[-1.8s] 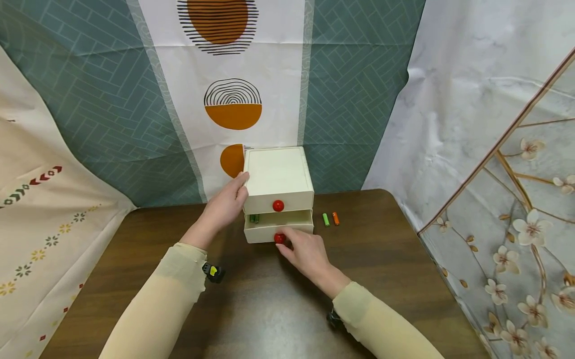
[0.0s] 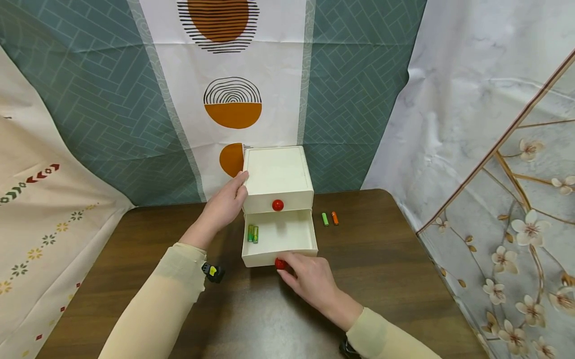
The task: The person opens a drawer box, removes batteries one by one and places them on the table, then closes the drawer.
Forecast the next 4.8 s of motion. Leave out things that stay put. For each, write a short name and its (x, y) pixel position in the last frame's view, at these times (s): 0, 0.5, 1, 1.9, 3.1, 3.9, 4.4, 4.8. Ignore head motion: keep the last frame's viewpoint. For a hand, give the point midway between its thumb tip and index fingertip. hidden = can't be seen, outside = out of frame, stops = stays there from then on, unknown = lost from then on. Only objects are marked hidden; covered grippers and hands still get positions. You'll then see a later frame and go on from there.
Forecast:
right hand: (275, 267) (276, 273) (277, 274) (271, 254) (254, 236) (253, 241) stops

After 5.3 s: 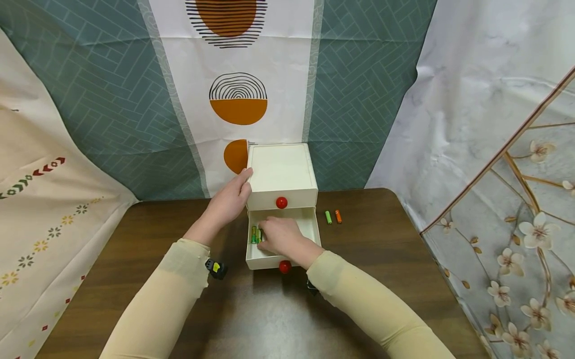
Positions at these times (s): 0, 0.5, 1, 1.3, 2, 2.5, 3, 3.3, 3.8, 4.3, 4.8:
green and gold battery: (259, 234) (261, 234) (266, 233) (274, 232) (296, 231) (309, 228) (324, 229) (332, 229) (340, 231) (338, 238) (335, 239)
right hand: (257, 240) (258, 237) (263, 236) (271, 235) (293, 235) (306, 233) (323, 235) (330, 233) (337, 236) (337, 242) (334, 244)

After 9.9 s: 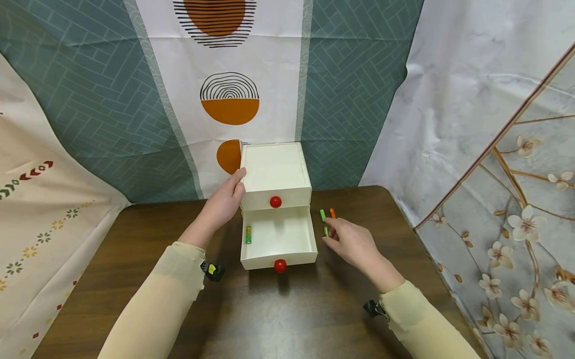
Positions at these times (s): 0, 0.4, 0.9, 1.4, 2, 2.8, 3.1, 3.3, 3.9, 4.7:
right hand: (322, 231) (318, 227) (307, 225) (292, 229) (276, 230) (264, 232) (260, 233) (257, 234) (252, 238) (246, 241)

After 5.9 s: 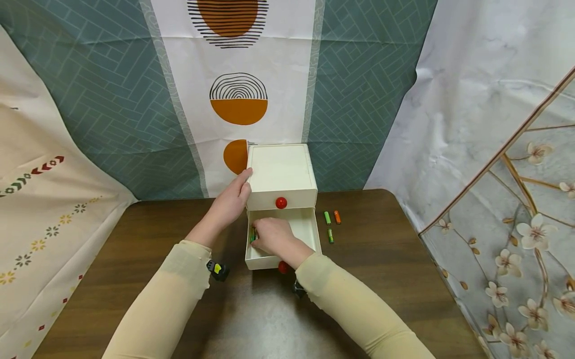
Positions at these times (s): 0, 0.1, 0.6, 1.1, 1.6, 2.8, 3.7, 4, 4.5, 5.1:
green and gold battery: (253, 235) (253, 235) (254, 235) (258, 231) (265, 232) (286, 229) (302, 226) (311, 224) (326, 221) (339, 222)
right hand: (252, 241) (252, 241) (255, 241) (258, 239) (264, 236) (282, 233) (301, 230) (309, 229) (325, 225) (337, 225)

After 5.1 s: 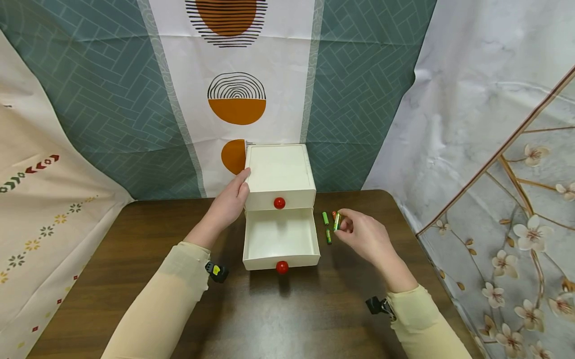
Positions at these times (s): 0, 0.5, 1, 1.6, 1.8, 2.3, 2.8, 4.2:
green and gold battery: (337, 222) (342, 227) (343, 232) (342, 237) (340, 238) (337, 238) (333, 236) (332, 237)
right hand: (335, 225) (340, 228) (342, 234) (340, 239) (340, 239) (336, 238) stops

